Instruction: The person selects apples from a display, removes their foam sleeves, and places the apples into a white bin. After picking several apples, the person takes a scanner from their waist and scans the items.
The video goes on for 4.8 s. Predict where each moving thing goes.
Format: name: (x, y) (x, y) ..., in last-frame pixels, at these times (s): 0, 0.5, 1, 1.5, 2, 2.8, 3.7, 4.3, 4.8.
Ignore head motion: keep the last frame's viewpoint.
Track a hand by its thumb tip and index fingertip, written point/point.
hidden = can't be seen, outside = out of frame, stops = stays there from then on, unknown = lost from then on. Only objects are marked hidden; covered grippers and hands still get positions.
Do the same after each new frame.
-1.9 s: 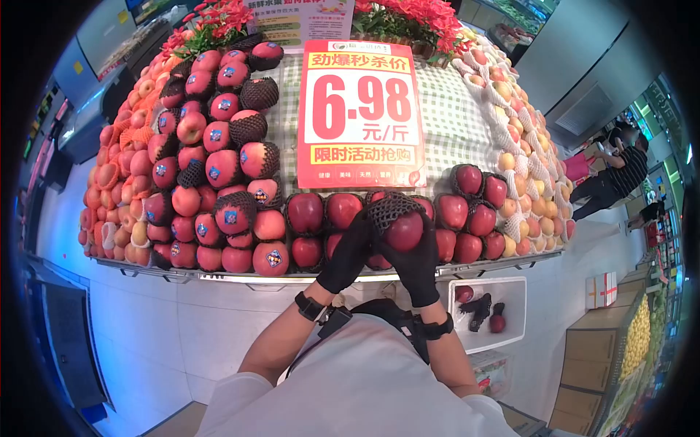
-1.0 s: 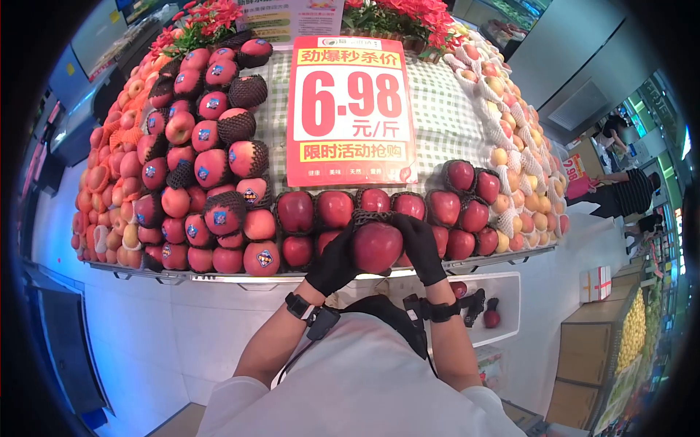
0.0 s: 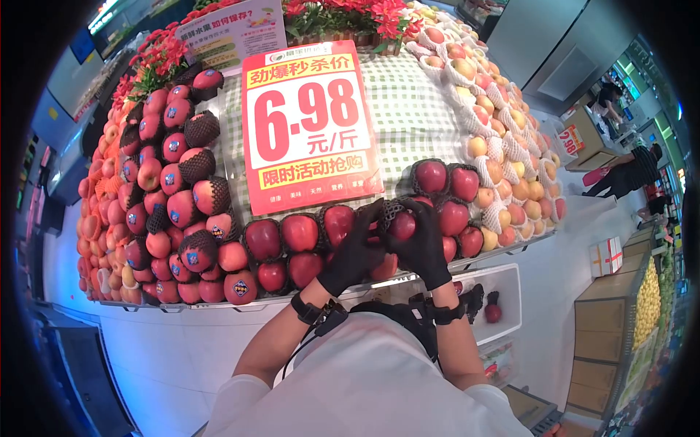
red apple in black foam net: (399, 224) (403, 191) (398, 170) (391, 164) stops
red apple in black foam net: (430, 176) (430, 176) (429, 175) (419, 176) (420, 171) (424, 155) (428, 152) (422, 156) (428, 155)
left hand: (392, 246)/(381, 204) (413, 204)/(407, 165) (417, 175)/(406, 156) (403, 171)/(395, 143) (408, 165)/(398, 141) (402, 177)/(388, 132) (406, 171)/(402, 141) (406, 175)/(402, 141) (391, 170)/(386, 142)
right hand: (386, 234)/(402, 203) (415, 200)/(421, 162) (439, 180)/(447, 162) (425, 177)/(433, 162) (419, 172)/(432, 156) (440, 149)/(444, 132) (445, 166)/(448, 133) (429, 163)/(423, 135) (450, 164)/(451, 137)

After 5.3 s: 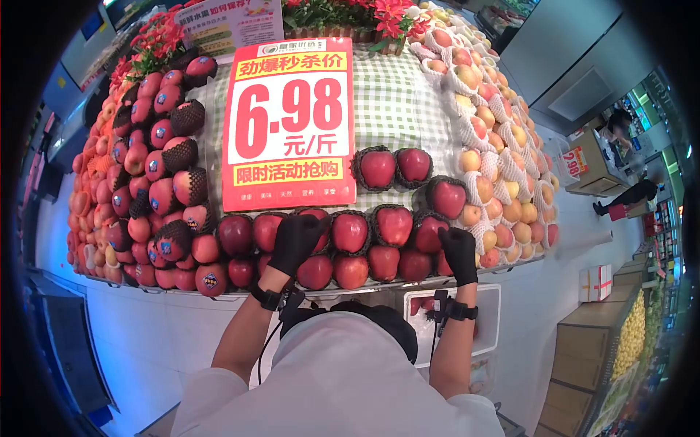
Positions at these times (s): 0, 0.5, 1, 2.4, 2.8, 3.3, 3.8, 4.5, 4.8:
left hand: (327, 224)/(318, 231) (319, 260)/(325, 257) (301, 278)/(298, 287) (367, 309)/(363, 316) (392, 328)/(389, 334) (410, 341)/(394, 351) (413, 339)/(413, 339) (384, 345)/(387, 337) (376, 346)/(378, 338)
right hand: (440, 230)/(443, 242) (419, 246)/(417, 242) (393, 271)/(400, 278) (431, 340)/(427, 340) (451, 341)/(446, 340) (440, 346)/(442, 342) (435, 347)/(437, 345) (423, 305)/(442, 299) (419, 301)/(436, 295)

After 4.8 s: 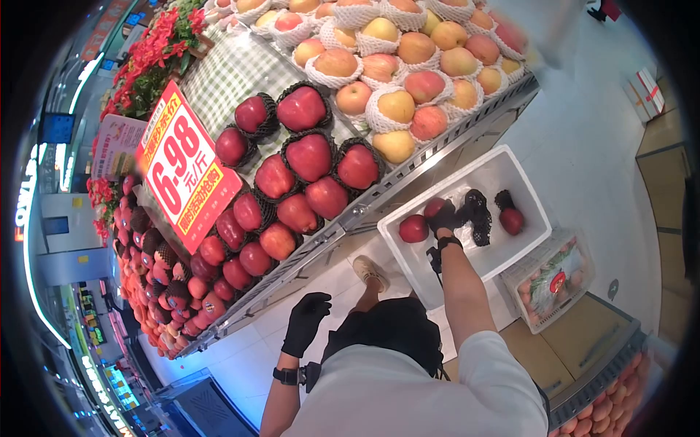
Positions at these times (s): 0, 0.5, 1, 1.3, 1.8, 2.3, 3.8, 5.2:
red apple with blue sticker: (435, 209) (444, 210) (428, 238) (387, 258) (358, 260) (366, 248) (357, 259) (335, 261)
left hand: (326, 308)/(327, 298) (329, 294)/(333, 287) (362, 268)/(370, 253) (368, 268)/(376, 245) (323, 284)/(354, 253) (341, 268)/(337, 239) (351, 293)/(342, 239) (317, 275)/(335, 244)
right hand: (424, 218)/(446, 200) (431, 217)/(450, 202) (415, 265)/(440, 221) (376, 292)/(397, 236) (378, 267)/(374, 243) (373, 252)/(375, 226) (373, 275)/(369, 243) (449, 235)/(443, 230)

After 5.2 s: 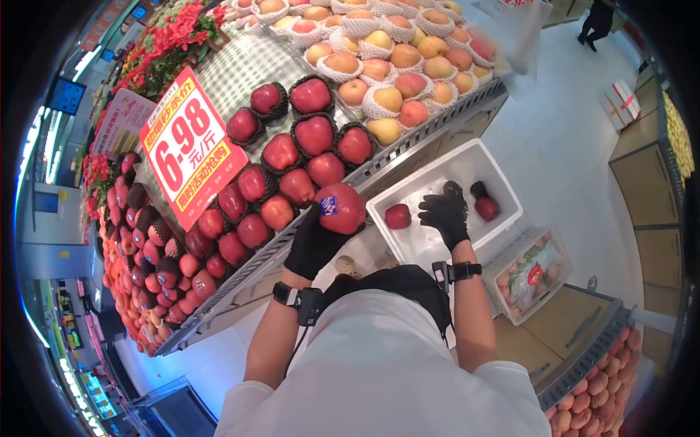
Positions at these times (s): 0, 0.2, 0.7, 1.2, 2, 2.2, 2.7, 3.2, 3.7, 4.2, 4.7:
red apple with blue sticker: (339, 208) (330, 218) (311, 228) (322, 227) (341, 232) (371, 229) (416, 218) (422, 228) (396, 230) (378, 225) (391, 216)
black foam net sleeve: (452, 190) (452, 190) (450, 191) (476, 182) (460, 197) (455, 190) (467, 216) (485, 215) (420, 205) (395, 213) (363, 212)
black foam net sleeve: (437, 206) (437, 206) (437, 206) (448, 178) (425, 201) (423, 207) (423, 196) (441, 237) (414, 257) stops
left hand: (327, 210)/(339, 194) (304, 219)/(329, 203) (291, 228)/(312, 216) (306, 232)/(322, 213) (329, 243)/(343, 214) (357, 235)/(372, 213) (404, 217)/(423, 206) (418, 232)/(427, 217) (391, 241)/(402, 218) (384, 232)/(383, 212) (359, 217)/(350, 207)
right hand: (432, 201)/(426, 199) (452, 202)/(444, 203) (448, 193)/(451, 192) (468, 191)/(463, 191) (466, 202)/(456, 199) (463, 201)/(451, 197) (481, 226)/(471, 223) (504, 222)/(496, 215) (422, 209)/(420, 194) (383, 240)/(386, 205) (394, 231)/(397, 198)

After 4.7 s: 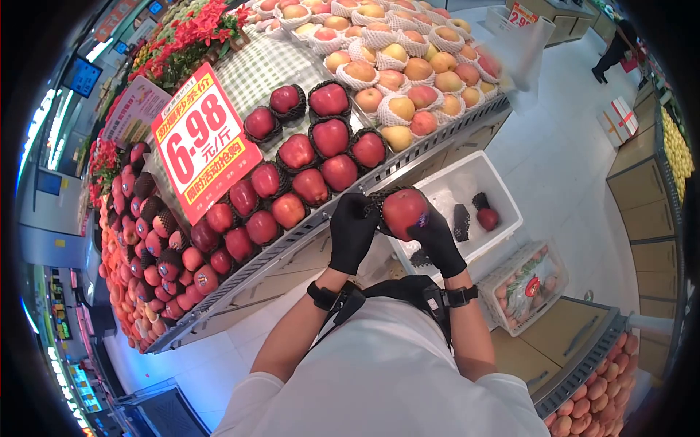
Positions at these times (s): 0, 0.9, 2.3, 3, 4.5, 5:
red apple with blue sticker: (405, 213) (398, 205) (339, 198) (311, 194) (231, 223) (224, 182)
black foam net sleeve: (380, 208) (382, 201) (344, 224) (320, 213) (208, 217) (200, 183)
left hand: (375, 212)/(367, 202) (374, 203)/(371, 188) (324, 196)/(335, 184) (283, 188)/(306, 174) (230, 210)/(247, 201) (206, 181)/(228, 166)
right hand: (408, 227)/(411, 197) (389, 225)/(405, 188) (365, 220)/(366, 211) (340, 214)/(347, 201) (233, 243)/(213, 207) (231, 206)/(223, 160)

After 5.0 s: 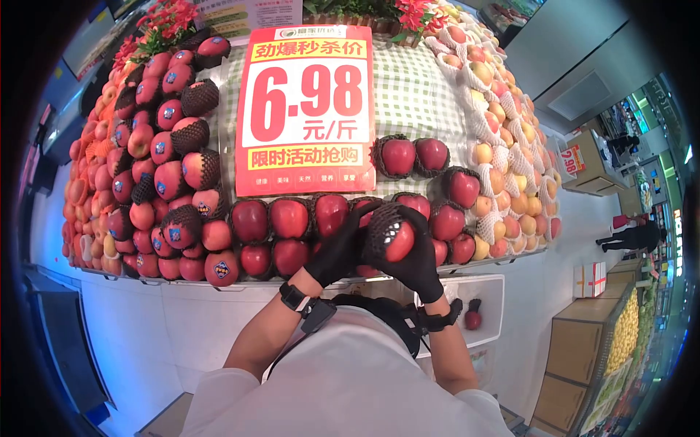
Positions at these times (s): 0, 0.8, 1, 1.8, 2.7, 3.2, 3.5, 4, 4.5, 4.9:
red apple with blue sticker: (392, 236) (394, 218) (447, 179) (458, 152) (464, 152) stops
black foam net sleeve: (381, 228) (382, 210) (436, 171) (452, 144) stops
left hand: (364, 212)/(383, 205) (368, 198)/(383, 196) (369, 187)/(383, 186) (342, 200)/(365, 201) (316, 211)/(323, 232) (287, 221)/(285, 247) (281, 230)/(280, 254) (307, 237)/(303, 255) (354, 251)/(353, 268) (354, 266)/(355, 280)
right hand: (373, 259)/(401, 208) (388, 234)/(396, 188) (440, 189)/(447, 151) (460, 164)/(452, 140) (476, 155)/(480, 162) (464, 241)/(463, 247) (444, 305)/(447, 306) (431, 333)/(429, 337) (441, 331)/(443, 330) (459, 315)/(459, 315)

